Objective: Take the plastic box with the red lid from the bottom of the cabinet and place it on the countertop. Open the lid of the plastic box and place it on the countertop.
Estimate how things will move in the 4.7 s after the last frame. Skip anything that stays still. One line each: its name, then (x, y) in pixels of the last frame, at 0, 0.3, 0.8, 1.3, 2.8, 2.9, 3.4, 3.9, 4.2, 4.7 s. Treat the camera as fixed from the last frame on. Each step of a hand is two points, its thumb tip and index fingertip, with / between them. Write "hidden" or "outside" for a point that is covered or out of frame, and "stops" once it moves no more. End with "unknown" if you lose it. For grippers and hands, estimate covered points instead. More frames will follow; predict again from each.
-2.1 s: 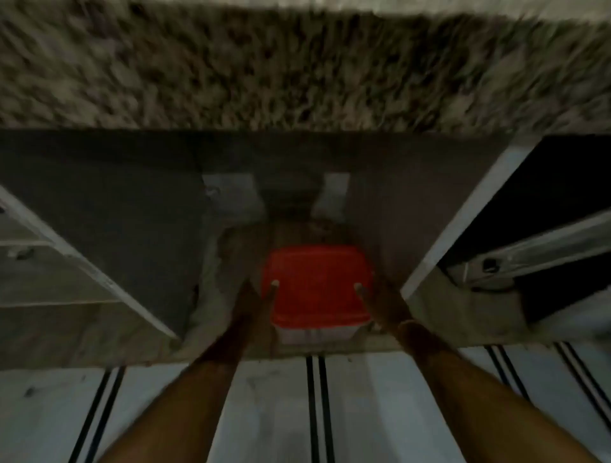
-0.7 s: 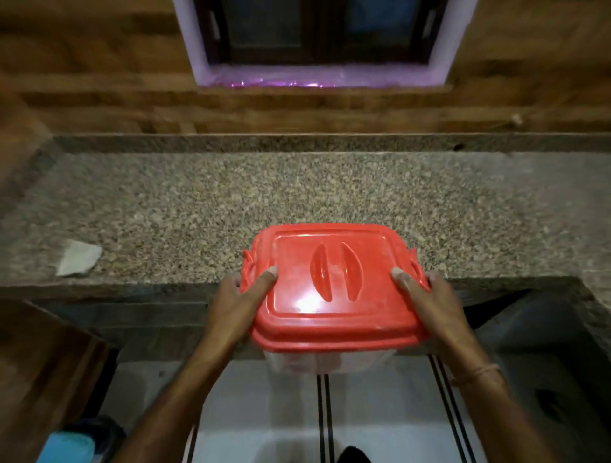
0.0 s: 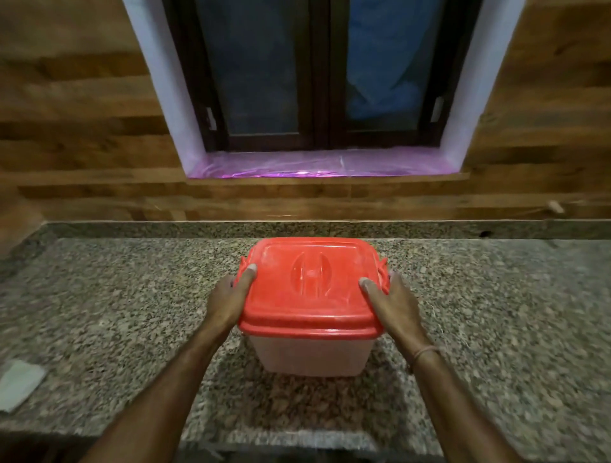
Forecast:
clear plastic box: (313, 353) (311, 343) (291, 338) (289, 335) (302, 292) stops
red plastic lid: (311, 284) (309, 288) (297, 290) (307, 289) (422, 326) (417, 330) (408, 337) (416, 323) stops
left hand: (252, 263)/(252, 293) (236, 254)/(249, 286) (249, 256)/(250, 259) (249, 254)/(244, 249) (391, 272)/(361, 244) (391, 271)/(360, 244) (402, 270)/(365, 245) (375, 263)/(343, 237) (250, 257)/(225, 225) outside
right hand: (362, 277)/(373, 281) (357, 257)/(372, 265) (363, 252)/(356, 281) (362, 256)/(350, 261) (472, 314)/(480, 305) (465, 316)/(475, 308) (465, 326)/(479, 320) (434, 269)/(441, 261) (311, 222)/(315, 214) (89, 162)/(102, 149)

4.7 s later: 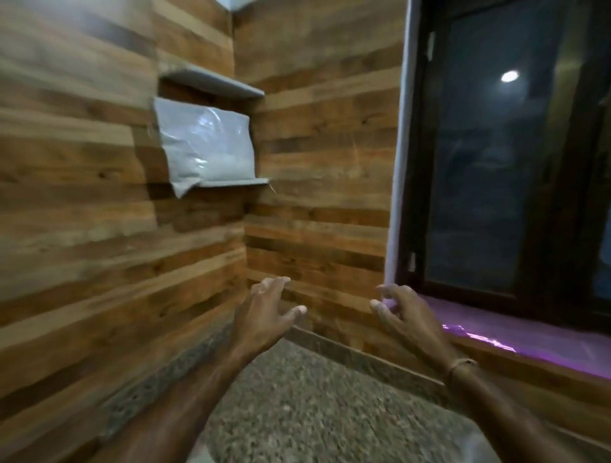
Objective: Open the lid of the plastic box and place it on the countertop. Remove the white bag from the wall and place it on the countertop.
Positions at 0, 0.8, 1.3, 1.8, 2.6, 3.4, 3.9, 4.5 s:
white bag: (205, 145) (205, 145) (216, 162) (237, 153) (322, 398) outside outside outside
left hand: (304, 306)/(289, 278) (186, 114)/(172, 95) (180, 108)/(172, 107) (196, 94)/(187, 97) (298, 349)/(284, 355) (278, 427)/(271, 435) outside (340, 458)/(324, 422)
right hand: (372, 303)/(376, 291) (220, 126)/(222, 116) (222, 125)/(220, 114) (249, 109)/(254, 115) (367, 349)/(374, 357) (282, 454)/(289, 438) (276, 443)/(276, 458) (341, 423)/(344, 440)

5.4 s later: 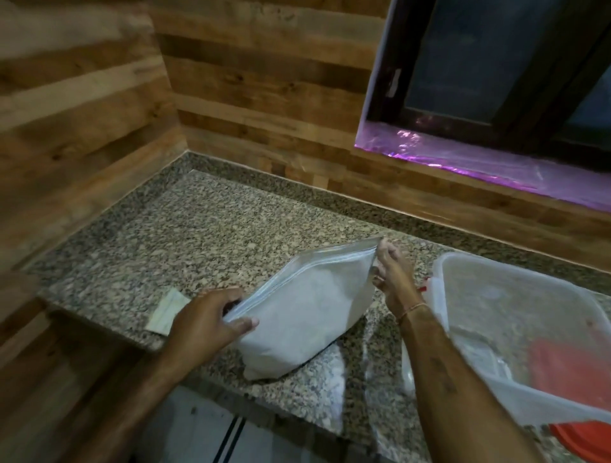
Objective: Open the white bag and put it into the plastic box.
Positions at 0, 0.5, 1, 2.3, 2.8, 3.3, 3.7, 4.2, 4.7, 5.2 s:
white bag: (305, 310) (308, 313) (321, 318) (307, 328) (306, 331) (306, 340) (298, 310) (443, 210) (557, 273) (571, 282)
left hand: (260, 319)/(252, 304) (250, 334)/(239, 352) (244, 329)/(246, 351) (241, 329)/(237, 323) (232, 301)/(255, 326) (251, 333)/(249, 336) (241, 302)/(246, 304) (368, 201)/(370, 191) (495, 268)/(491, 247) (573, 294)/(511, 273)
right hand: (378, 241)/(370, 246) (364, 270)/(365, 275) (386, 275)/(385, 286) (374, 303)/(365, 293) (363, 294)/(368, 311) (340, 311)/(349, 320) (345, 292)/(354, 297) (511, 189)/(515, 201) outside outside/(604, 265)

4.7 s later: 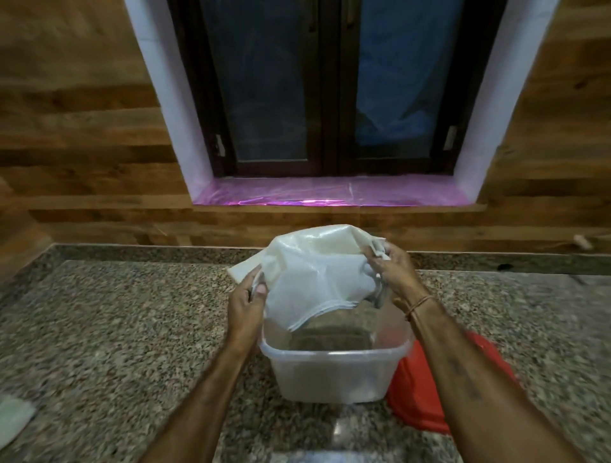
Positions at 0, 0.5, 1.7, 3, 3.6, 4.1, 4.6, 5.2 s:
white bag: (315, 272) (318, 277) (319, 285) (321, 303) (323, 303) (317, 297) (322, 301) (318, 297)
left hand: (261, 283)/(262, 265) (309, 288)/(270, 284) (274, 277)/(259, 264) (276, 286)/(262, 278) (297, 272)/(285, 255) (277, 257)/(268, 275) (365, 235)/(355, 236) (333, 236)/(333, 244)
right hand: (360, 248)/(362, 251) (373, 241)/(358, 254) (371, 259)/(392, 235) (375, 260)/(372, 257) (384, 257)/(386, 256) (384, 253)/(381, 239) (374, 246)/(374, 227) (370, 276)/(368, 265)

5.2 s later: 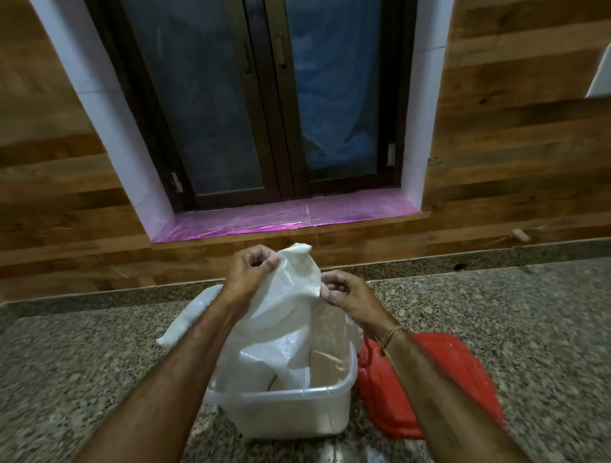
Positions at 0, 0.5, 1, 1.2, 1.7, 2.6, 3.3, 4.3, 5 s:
white bag: (269, 320) (273, 319) (276, 320) (275, 318) (277, 318) (268, 325) (261, 335) (256, 349) (266, 340)
left hand: (279, 258)/(278, 266) (269, 262)/(270, 268) (290, 247)/(288, 245) (286, 245)/(280, 250) (273, 241)/(279, 256) (294, 264)/(282, 258) (230, 309)/(216, 315) (222, 323)/(216, 328) (237, 315)/(234, 278)
right hand: (319, 292)/(317, 282) (329, 289)/(326, 298) (329, 285)/(326, 294) (313, 278)/(315, 278) (313, 274)/(317, 281) (317, 263)/(313, 257) (281, 277)/(281, 238) (251, 330)/(252, 307) (256, 300)/(264, 297)

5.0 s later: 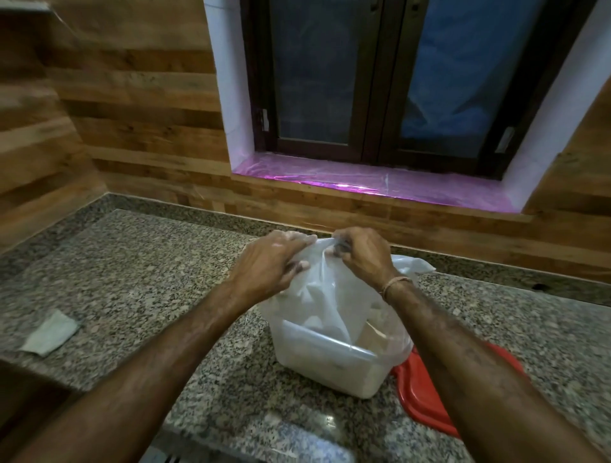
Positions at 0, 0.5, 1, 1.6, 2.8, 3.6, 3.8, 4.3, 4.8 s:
white bag: (327, 289) (326, 287) (327, 280) (323, 280) (336, 265) (339, 259) (338, 250) (336, 245) (332, 243)
left hand: (307, 258)/(313, 223) (298, 256)/(293, 215) (299, 269)/(290, 259) (293, 261)/(283, 235) (285, 239)/(279, 232) (372, 201)/(364, 204) (354, 188)/(348, 192) (351, 185)/(345, 191) (339, 186)/(329, 193)
right hand: (325, 250)/(333, 250) (332, 247)/(341, 253) (329, 231)/(337, 230) (330, 227)/(337, 238) (413, 251)/(410, 245) (391, 267)/(390, 263) (393, 284)/(399, 285) (384, 280)/(384, 263) (385, 270)/(391, 257)

